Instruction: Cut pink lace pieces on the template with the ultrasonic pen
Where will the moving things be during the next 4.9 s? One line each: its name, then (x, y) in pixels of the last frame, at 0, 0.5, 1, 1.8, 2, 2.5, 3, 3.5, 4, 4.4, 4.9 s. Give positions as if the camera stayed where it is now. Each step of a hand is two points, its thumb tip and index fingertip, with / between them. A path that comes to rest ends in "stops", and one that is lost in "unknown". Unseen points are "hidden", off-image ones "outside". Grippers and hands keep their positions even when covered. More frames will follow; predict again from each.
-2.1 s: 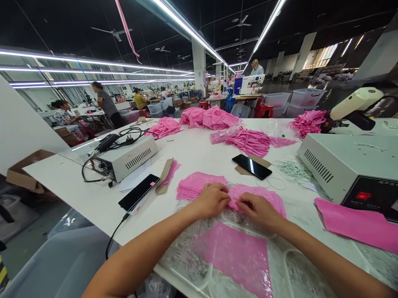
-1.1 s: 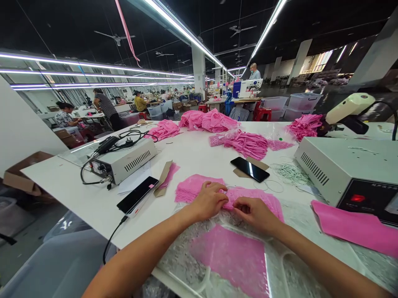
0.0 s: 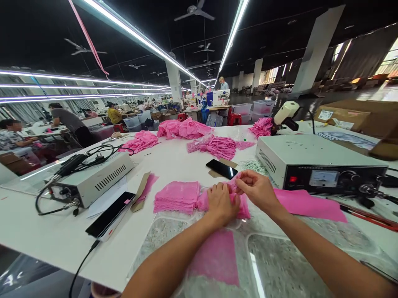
pink lace piece: (239, 195) (309, 262) (347, 284) (359, 279) (354, 276) stops
sheer pink mesh piece: (308, 204) (308, 204) (308, 204) (308, 204) (308, 204) (299, 200) (296, 199) (294, 198) (301, 196) (312, 273) (322, 285)
sheer pink mesh piece: hidden hidden hidden hidden hidden hidden hidden hidden (304, 198) (318, 270) (329, 283)
left hand: (238, 195)/(229, 192) (258, 261)/(270, 263) (282, 280)/(291, 271) (283, 284)/(293, 282) (279, 240)/(284, 242) (283, 203)/(280, 197) (284, 200)/(281, 195) (283, 199)/(279, 193) (291, 206)/(289, 209) (299, 274)/(304, 285) (297, 276)/(301, 293)
right hand: (233, 177)/(238, 179) (346, 267)/(330, 248) outside (376, 297)/(354, 286) (359, 259)/(344, 253) (344, 220)/(334, 221) (292, 201)/(293, 200) (291, 201)/(293, 205) (319, 211)/(308, 210) outside/(360, 293) outside

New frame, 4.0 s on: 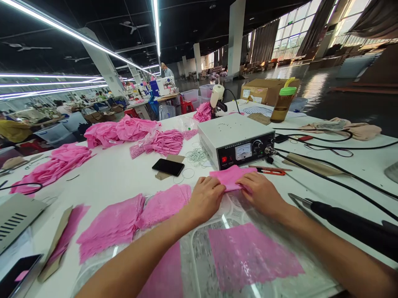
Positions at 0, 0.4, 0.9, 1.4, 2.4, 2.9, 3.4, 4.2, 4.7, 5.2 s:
sheer pink mesh piece: (233, 177) (244, 245) (253, 251) (254, 253) (256, 254) (255, 248) (248, 243) (247, 244) (246, 244) (259, 258)
sheer pink mesh piece: (233, 180) (244, 245) (254, 250) (257, 255) (263, 260) (262, 256) (258, 250) (258, 250) (256, 250) (276, 269)
left hand: (224, 192)/(224, 195) (230, 264)/(236, 269) (229, 266)/(235, 278) (229, 272)/(238, 282) (232, 276)/(235, 290) (292, 275)/(281, 254) (291, 260)/(293, 265) (286, 258)/(297, 266) (287, 259)/(300, 269) (247, 232)/(248, 238)
right hand: (243, 188)/(237, 189) (282, 249)/(269, 251) (301, 265)/(291, 265) (306, 270)/(298, 272) (306, 259)/(312, 274) (300, 249)/(312, 267) (301, 248)/(310, 266) (298, 257)/(300, 269) (295, 252)/(295, 265) (308, 268)/(301, 261)

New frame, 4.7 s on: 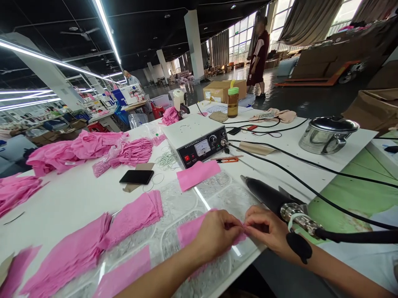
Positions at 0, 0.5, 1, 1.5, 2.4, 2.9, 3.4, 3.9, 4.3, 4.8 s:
sheer pink mesh piece: (205, 230) (212, 237) (140, 281) (137, 290) outside outside (131, 297) outside outside (127, 284)
sheer pink mesh piece: (205, 232) (218, 241) (202, 247) (186, 253) stops
left hand: (238, 231)/(247, 235) (205, 219)/(205, 224) (104, 283)/(107, 293) outside outside outside outside outside outside outside
right hand: (241, 223)/(246, 234) (249, 232)/(246, 229) unknown

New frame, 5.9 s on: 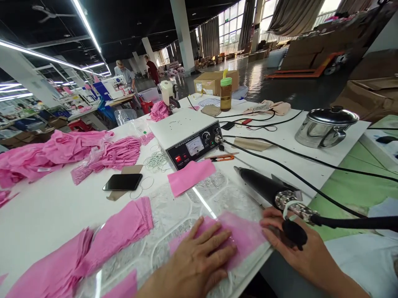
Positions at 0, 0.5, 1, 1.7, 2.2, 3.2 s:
sheer pink mesh piece: (224, 240) (229, 245) (224, 248) (208, 253) (211, 245) (211, 245)
left hand: (225, 272)/(236, 247) (206, 276)/(208, 270) (202, 269)/(205, 272) (175, 273)/(182, 277) (206, 289)/(216, 256) (228, 284)/(238, 248)

